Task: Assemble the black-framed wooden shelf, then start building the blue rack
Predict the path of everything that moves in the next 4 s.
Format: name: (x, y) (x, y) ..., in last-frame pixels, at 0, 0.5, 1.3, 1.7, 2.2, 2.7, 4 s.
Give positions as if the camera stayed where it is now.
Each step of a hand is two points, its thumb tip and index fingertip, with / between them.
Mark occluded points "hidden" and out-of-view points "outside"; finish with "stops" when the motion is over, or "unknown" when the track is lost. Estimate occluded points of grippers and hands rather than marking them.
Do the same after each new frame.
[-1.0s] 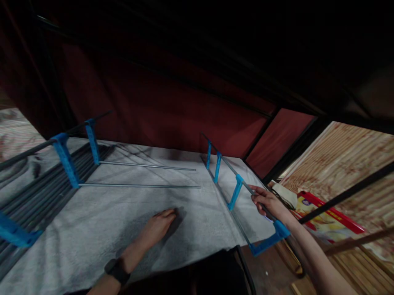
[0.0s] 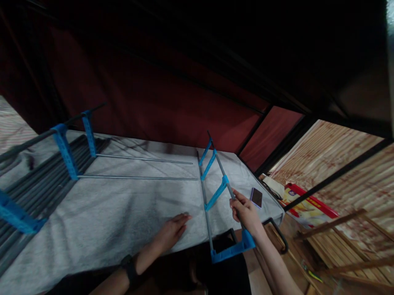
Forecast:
rack side frame with blue brackets: (217, 193) (213, 191) (214, 192) (213, 194) (217, 200) stops
left hand: (185, 226)/(193, 219) (201, 251)/(211, 233) (216, 268)/(223, 256) (214, 266)/(218, 261) (208, 261)/(211, 264) (201, 239)/(198, 238) (181, 179)/(185, 178)
right hand: (231, 200)/(229, 189) (228, 199)/(226, 187) (228, 198)/(226, 188) (226, 188)/(225, 186) unknown

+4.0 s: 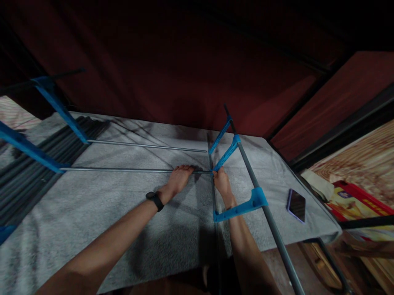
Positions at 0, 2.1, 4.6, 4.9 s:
rack side frame with blue brackets: (239, 209) (238, 217) (230, 210) (230, 210)
blue rack side frame with two cross rods: (30, 150) (42, 160) outside outside
left hand: (190, 174)/(195, 173) (189, 151)/(190, 151) outside outside
right hand: (215, 173)/(215, 171) (209, 151)/(208, 152) unknown

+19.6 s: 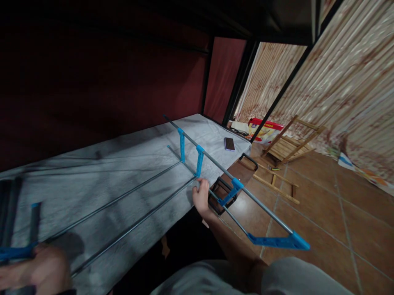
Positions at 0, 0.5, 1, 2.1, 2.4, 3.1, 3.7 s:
blue rack side frame with two cross rods: hidden (32, 251) (3, 260) outside outside outside outside
right hand: (197, 188)/(196, 180) (198, 182)/(198, 177) (199, 184)/(198, 180) (198, 184)/(200, 183) (195, 183)/(197, 182) (196, 187)/(198, 179) (180, 209)/(175, 209)

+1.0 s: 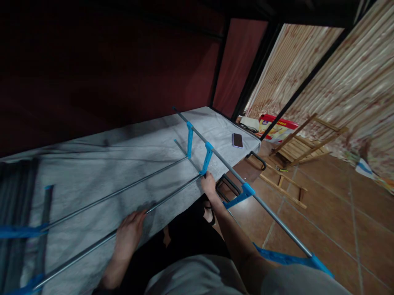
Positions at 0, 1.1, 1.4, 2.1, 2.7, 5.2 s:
blue rack side frame with two cross rods: (22, 233) outside outside outside outside outside
left hand: (145, 217)/(148, 211) (145, 222)/(150, 217) (142, 220)/(147, 214) (142, 218)/(147, 213) (131, 194)/(136, 188) unknown
right hand: (204, 179)/(203, 175) (203, 180)/(205, 178) (200, 178)/(202, 177) (201, 183)/(203, 174) (184, 202)/(178, 202) (182, 203)/(179, 202)

